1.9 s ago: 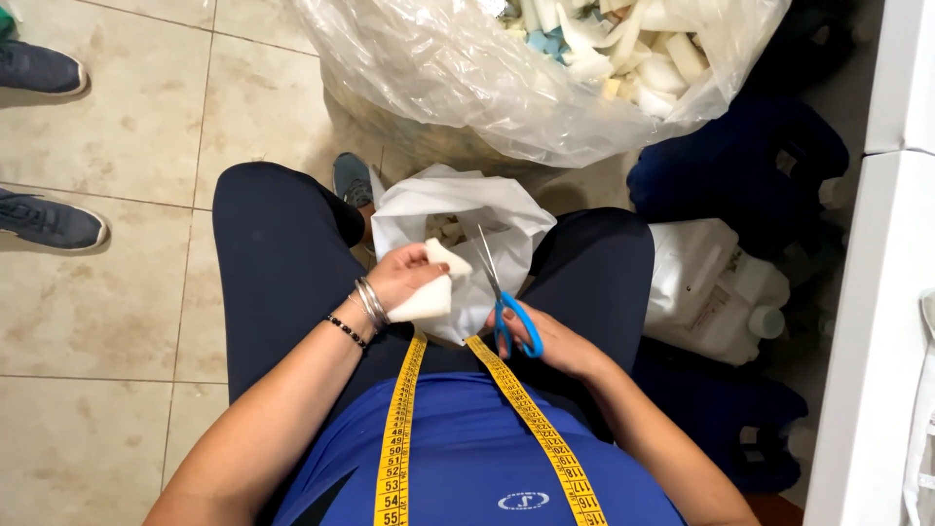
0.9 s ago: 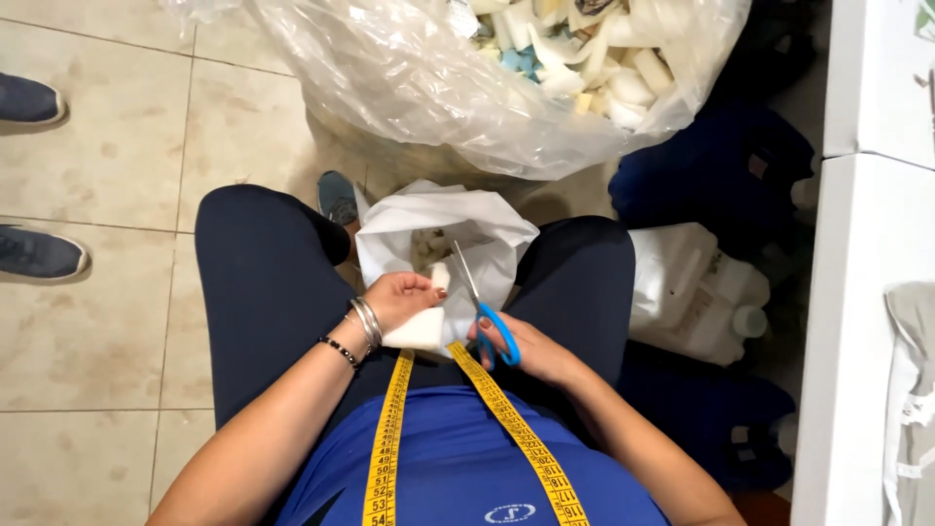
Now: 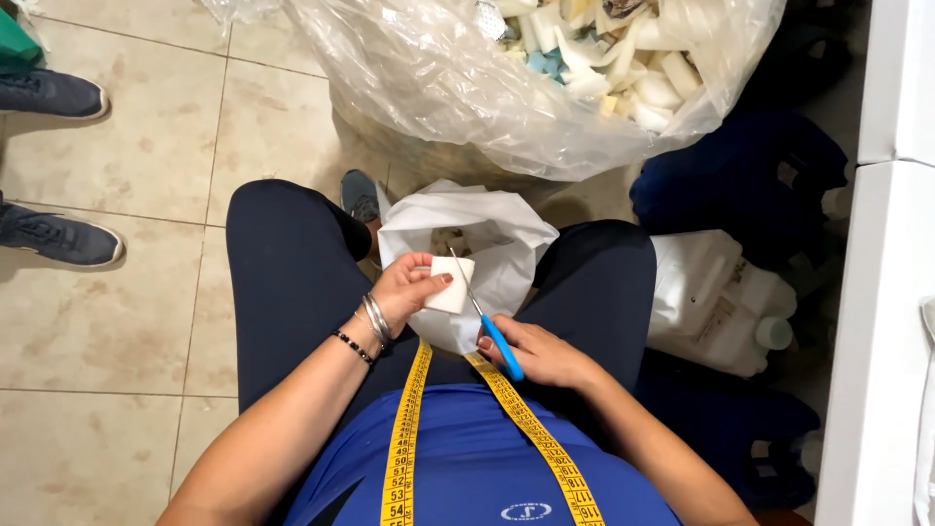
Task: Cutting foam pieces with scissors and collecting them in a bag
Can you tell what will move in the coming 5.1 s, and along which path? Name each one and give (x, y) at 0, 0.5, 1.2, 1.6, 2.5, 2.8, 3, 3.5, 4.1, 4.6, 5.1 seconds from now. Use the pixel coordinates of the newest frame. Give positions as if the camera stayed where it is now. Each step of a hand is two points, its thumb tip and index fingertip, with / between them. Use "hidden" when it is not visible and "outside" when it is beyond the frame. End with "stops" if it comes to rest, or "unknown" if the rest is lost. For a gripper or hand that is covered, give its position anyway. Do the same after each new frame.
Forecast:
blue-handled scissors: (484, 317) (484, 314) (491, 319) (487, 325) (484, 322) (477, 322) (479, 321) (483, 317) (475, 316) (513, 301) (596, 50)
cream foam piece: (450, 285) (447, 285) (446, 291) (441, 278) (445, 269) (453, 282) (451, 281) (446, 279) (457, 278) (454, 261) hidden
left hand: (451, 278)/(437, 263) (452, 276)/(450, 264) (458, 286)/(440, 266) (447, 272)/(437, 251) (443, 270)/(429, 255) (454, 285)/(440, 267) (455, 283)/(443, 267) (451, 282)/(443, 260) (456, 282)/(444, 279) (469, 294)/(446, 247) (458, 283)/(451, 258)
right hand: (479, 344)/(489, 348) (476, 333)/(487, 345) (485, 338)/(499, 355) (479, 343)/(490, 353) (477, 341)/(482, 351) (469, 343)/(478, 350) (470, 342)/(480, 351) (476, 337)/(485, 352) (468, 333)/(482, 349) (516, 325)/(508, 338) (609, 90)/(637, 59)

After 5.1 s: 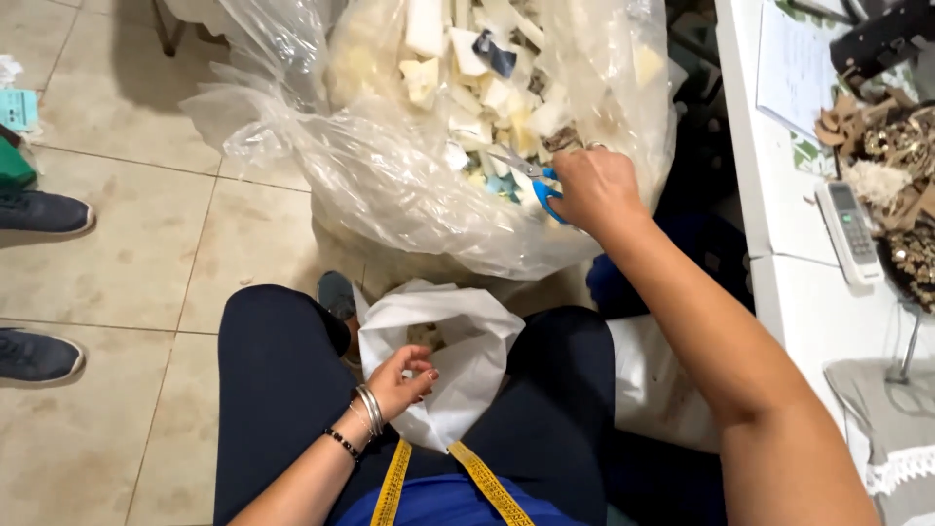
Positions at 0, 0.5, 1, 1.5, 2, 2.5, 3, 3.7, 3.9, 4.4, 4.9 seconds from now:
blue-handled scissors: (538, 177) (549, 154) (573, 364) (507, 414) (467, 398) (467, 408) (461, 407) (465, 410) (463, 404) (473, 402) (460, 404)
flat white foam square: hidden hidden (475, 269) (413, 354) (421, 373) (423, 372) (432, 388) (401, 352) (425, 367) (413, 359) (425, 371)
left hand: (433, 374)/(426, 350) (434, 373)/(431, 352) (421, 352)/(430, 334) (426, 357)/(413, 345) (436, 382)/(429, 365) (437, 377)/(433, 364) (451, 402)/(446, 390) (415, 344)/(402, 335) (440, 369)/(428, 354) (428, 354)/(420, 348) (441, 371)/(437, 366)
right hand: (552, 206)/(570, 183) (566, 182)/(578, 166) (584, 397)/(577, 368) (508, 444)/(513, 428) (460, 418)/(472, 437) (464, 436)/(475, 434) (455, 429)/(469, 434) (458, 434)/(467, 437) (452, 425)/(468, 434) (463, 419)/(475, 434) (451, 424)/(463, 437)

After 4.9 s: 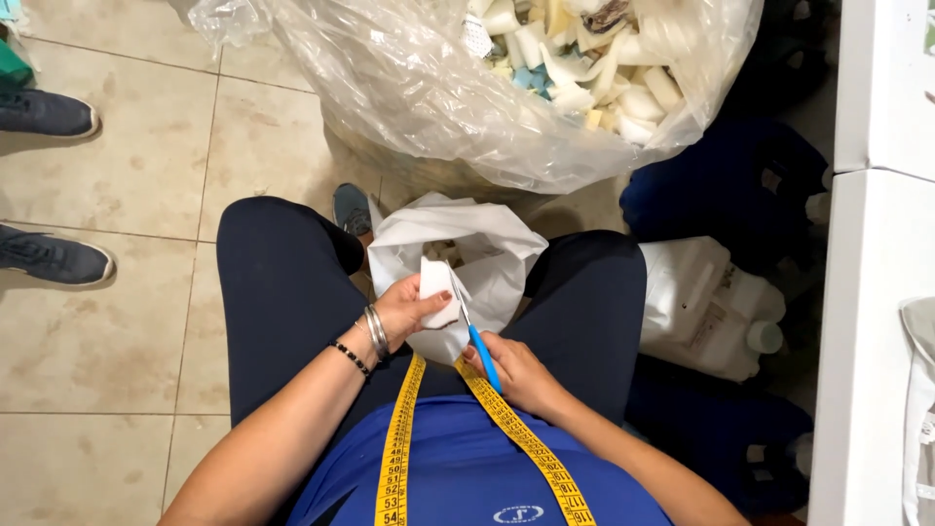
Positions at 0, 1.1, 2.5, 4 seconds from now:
blue-handled scissors: (472, 329) (478, 332) (473, 335) (550, 54)
left hand: (454, 293)/(451, 287) (450, 303)/(451, 305) (434, 275)/(420, 275) (461, 302)/(452, 276)
right hand: (461, 348)/(474, 361) (470, 355)/(491, 367) (464, 357)/(478, 366) (557, 112)/(568, 64)

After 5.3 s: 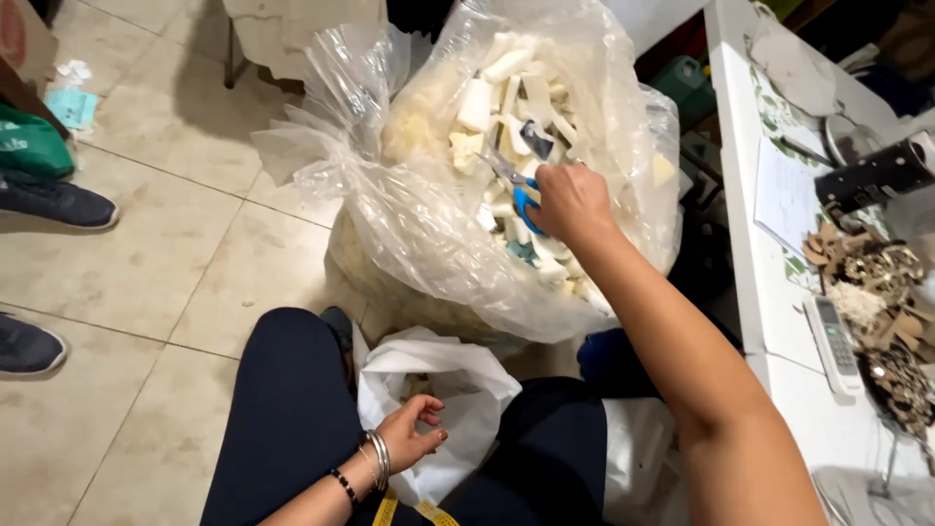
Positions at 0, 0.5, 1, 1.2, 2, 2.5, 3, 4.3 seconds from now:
blue-handled scissors: (520, 184) (491, 133) (577, 288) (556, 486) (500, 495) (468, 470) (468, 469) (475, 473)
white foam block: (475, 105) (475, 105) (520, 189) (457, 402) (425, 418) (429, 427) (428, 441) (431, 427)
left hand: (444, 432)/(440, 410) (443, 427)/(439, 404) (435, 405)/(436, 388) (419, 386)/(426, 365) (438, 414)/(421, 401) (442, 427)/(426, 413) (436, 447)/(429, 426) (436, 421)/(418, 406)
right hand: (528, 205)/(551, 199) (508, 147)/(511, 162) (591, 321)/(579, 319) (567, 519)/(554, 512) (496, 519)/outside (462, 492)/(471, 514) (458, 490)/(469, 519) (470, 495)/(474, 509)

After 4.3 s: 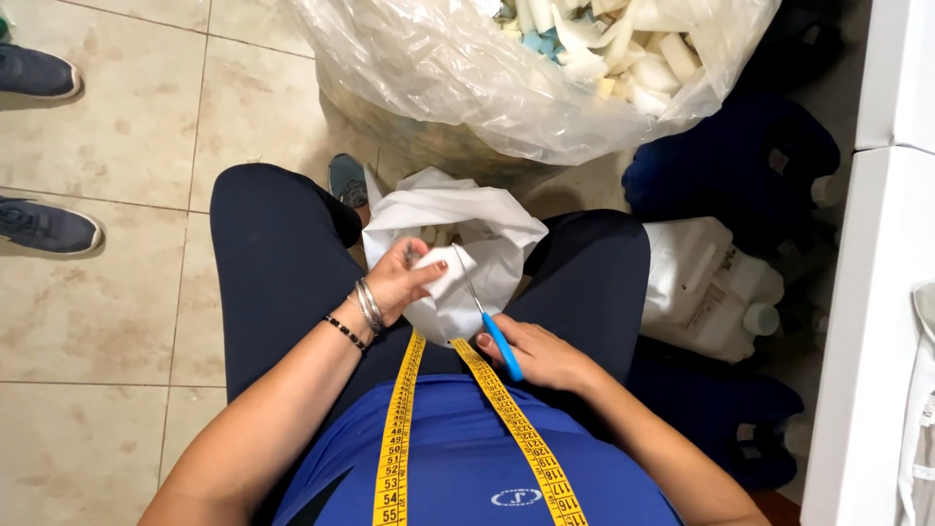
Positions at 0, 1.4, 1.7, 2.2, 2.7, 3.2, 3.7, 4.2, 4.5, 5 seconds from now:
white foam block: (443, 270) (444, 281) (443, 284) (447, 271) (437, 251) (450, 265) (452, 269) (442, 262) (447, 261) (455, 275)
left hand: (445, 264)/(427, 250) (454, 280)/(444, 266) (456, 282)/(446, 265) (451, 273)/(438, 260) (435, 257)/(426, 239) (446, 266)/(437, 265) (447, 272)/(440, 267) (442, 262)/(433, 253) (441, 257)/(432, 254) (451, 269)/(443, 270)
right hand: (477, 338)/(487, 347) (469, 341)/(484, 348) (473, 329)/(486, 352) (465, 333)/(479, 346) (481, 327)/(480, 345) (469, 328)/(481, 351) (467, 332)/(480, 349) (472, 332)/(479, 351) (463, 326)/(475, 346) (463, 327)/(468, 349)

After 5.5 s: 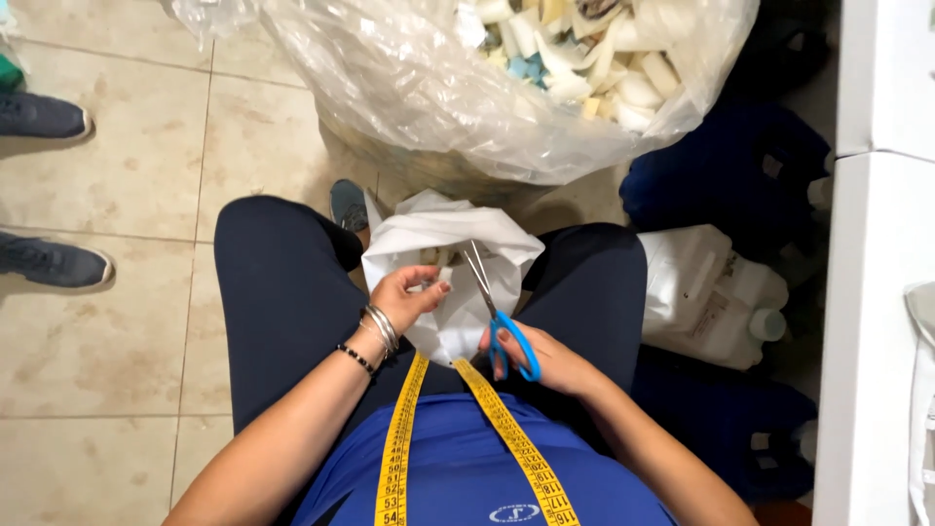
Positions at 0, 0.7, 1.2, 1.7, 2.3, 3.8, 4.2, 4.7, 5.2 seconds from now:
blue-handled scissors: (495, 314) (575, 87) (540, 72) (651, 101) (523, 336) (486, 339) (474, 334) (471, 331) (488, 331)
white foam piece with grey patch: hidden hidden hidden outside (463, 279) (438, 280) (451, 295) (451, 304) (436, 282)
left hand: (447, 287)/(436, 272) (453, 286)/(448, 268) (457, 287)/(454, 271) (454, 283)/(451, 267) (444, 270)/(453, 259) (442, 278)/(428, 273) (456, 295)/(447, 290) (457, 303)/(451, 298) (441, 284)/(430, 265)
right hand: (495, 333)/(483, 354) (586, 113)/(613, 85) (554, 79)/(566, 73) (640, 145)/(659, 128) (526, 368)/(533, 350) (479, 359)/(486, 370) (462, 351)/(476, 368) (462, 346)/(468, 368) (475, 348)/(485, 366)

